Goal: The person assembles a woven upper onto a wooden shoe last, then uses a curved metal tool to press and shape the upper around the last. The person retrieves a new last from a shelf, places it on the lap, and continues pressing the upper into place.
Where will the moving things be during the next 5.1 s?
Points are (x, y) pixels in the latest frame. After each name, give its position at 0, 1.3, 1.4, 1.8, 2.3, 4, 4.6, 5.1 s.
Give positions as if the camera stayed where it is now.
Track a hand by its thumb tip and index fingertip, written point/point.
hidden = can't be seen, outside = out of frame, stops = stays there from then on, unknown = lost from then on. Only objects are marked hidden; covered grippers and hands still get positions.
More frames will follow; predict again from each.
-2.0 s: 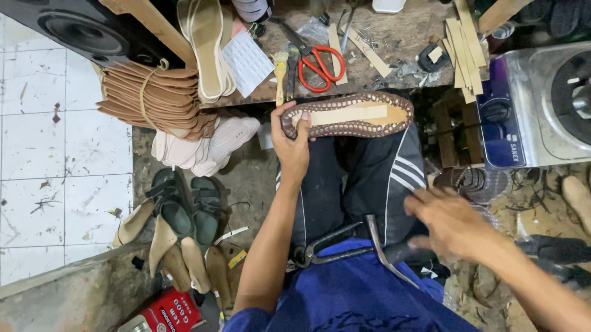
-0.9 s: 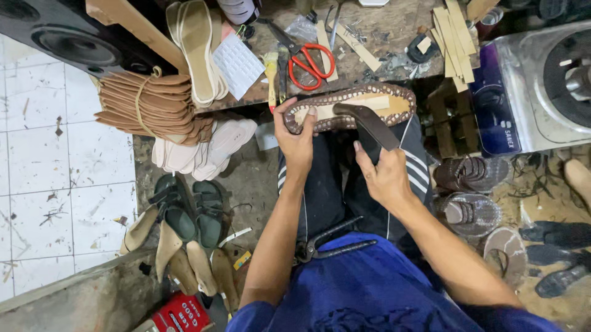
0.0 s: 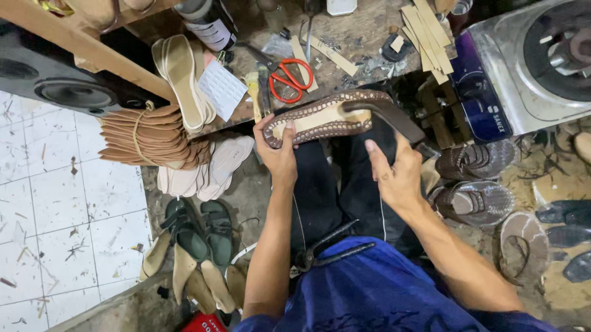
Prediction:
brown woven shoe on a wooden last: (328, 118) (329, 111) (330, 114) (330, 113) (328, 125) outside outside outside
curved metal hammer with black handle: (388, 117) (300, 136) (332, 147) (335, 165) (388, 243) hidden hidden hidden
left hand: (290, 125)/(274, 116) (251, 125)/(266, 109) (251, 130)/(269, 113) (256, 126)/(271, 113) (245, 131)/(265, 124) outside unknown
right hand: (370, 148)/(378, 138) (302, 156)/(306, 142) (308, 154)/(316, 147) (308, 162)/(314, 156) (401, 222)/(406, 206) (374, 160)/(373, 172) (369, 162)/(368, 169) (363, 161)/(364, 170)

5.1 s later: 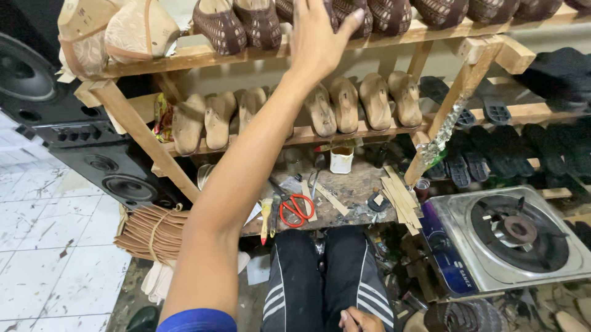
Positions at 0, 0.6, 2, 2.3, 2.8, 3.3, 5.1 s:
left hand: (354, 13)/outside (366, 33)/outside (299, 268)/(287, 246) (292, 270)/(280, 248) (288, 279)/(277, 260) (240, 225)/(231, 205) unknown
right hand: (342, 307)/(343, 318) (335, 310)/(337, 318) (337, 315)/(337, 324) (328, 318)/(331, 330) (327, 330)/outside (328, 323)/outside (323, 300)/(325, 307)

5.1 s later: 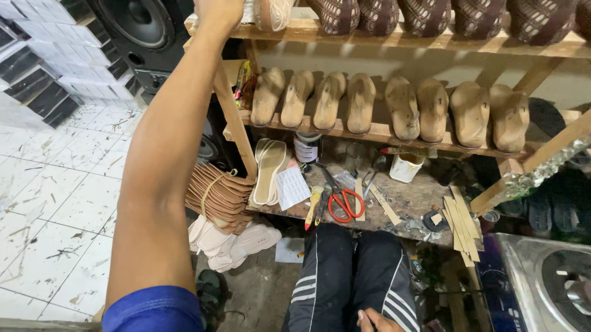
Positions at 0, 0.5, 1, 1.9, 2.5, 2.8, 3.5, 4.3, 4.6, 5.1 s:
right hand: (361, 307)/(362, 314) (362, 305)/(362, 317) (362, 302)/(363, 315) (342, 320)/(349, 329) outside (363, 308)/(348, 325) (355, 304)/(343, 313) (363, 301)/(347, 316) (360, 301)/(345, 314) (356, 308)/(342, 312)

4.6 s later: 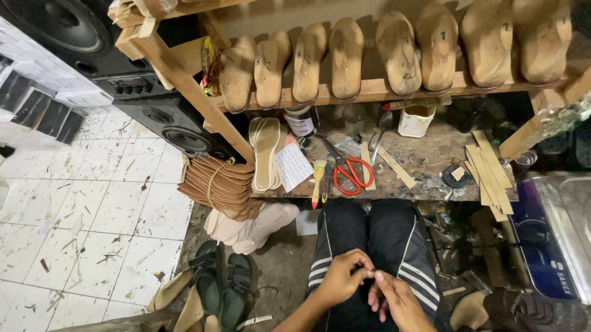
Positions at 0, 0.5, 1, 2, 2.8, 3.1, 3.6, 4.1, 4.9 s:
bare wooden shoe last: (347, 58) (347, 58) (347, 58) (347, 58) (348, 51) (381, 124) (380, 258) (356, 278) (380, 265)
left hand: (370, 271)/(368, 269) (369, 275)/(366, 275) (350, 240)/(346, 254) (318, 126)/(319, 108) (357, 39)/(344, 40) (368, 153)/(367, 105) (375, 284)/(384, 236) (405, 300)/(406, 263) (374, 293)/(358, 253)
right hand: (381, 272)/(368, 286) (377, 281)/(364, 285) (403, 267)/(389, 268) (372, 256)/(366, 253) (381, 273)/(377, 267) (415, 256)/(405, 250) (419, 264)/(418, 263) (403, 295)/(412, 280) (432, 261)/(432, 265)

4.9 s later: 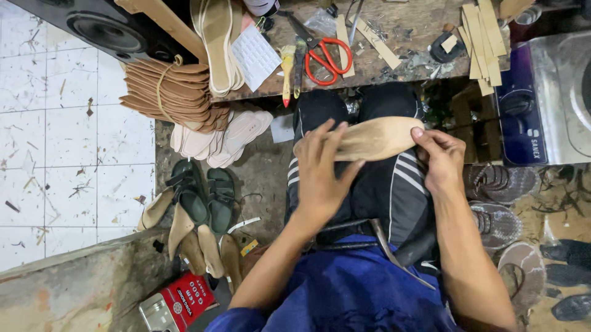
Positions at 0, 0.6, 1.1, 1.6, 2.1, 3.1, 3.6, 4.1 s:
bare wooden shoe last: (365, 140) (352, 137) (347, 132) (355, 126) (352, 122) (356, 118) (358, 128) (358, 128)
left hand: (359, 165)/(343, 127) (311, 161)/(298, 129) (308, 161)/(295, 129) (312, 153)/(304, 121) (312, 149)/(301, 118) (317, 143)/(306, 110) (312, 139)/(295, 109) (287, 176)/(275, 159)
right hand: (415, 131)/(415, 136) (415, 125)/(415, 129) (405, 119)/(405, 126) (412, 117)/(408, 125) (408, 113)/(403, 122) (415, 107)/(409, 113) (419, 116)/(442, 103) (504, 204)/(515, 200)

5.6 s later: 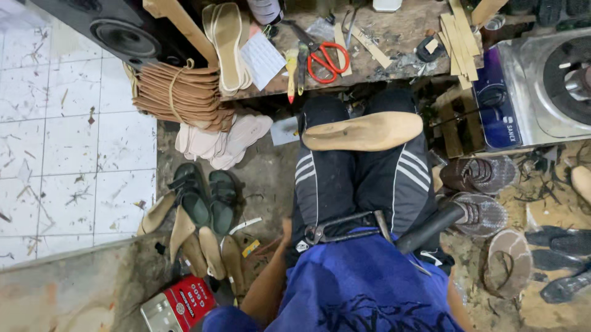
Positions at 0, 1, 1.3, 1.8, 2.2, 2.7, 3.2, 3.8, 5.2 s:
bare wooden shoe last: (362, 132) (406, 146) (403, 148) (359, 132) (364, 125) (361, 122) (355, 125) (355, 124) (337, 133)
left hand: (300, 200)/(303, 209) (363, 153)/(351, 133) (359, 155)/(347, 133) (315, 150)/(299, 132) (325, 147)/(310, 120) (324, 143)/(311, 118) (320, 144)/(309, 120) (321, 142)/(309, 119) (313, 183)/(296, 158)
right hand: (443, 233)/(440, 235) (463, 124)/(465, 141) (458, 124)/(461, 140) (407, 111)/(412, 119) (412, 110)/(416, 117) (410, 111)/(412, 117) (405, 113)/(407, 120) (405, 113)/(406, 122) (453, 196)/(453, 197)

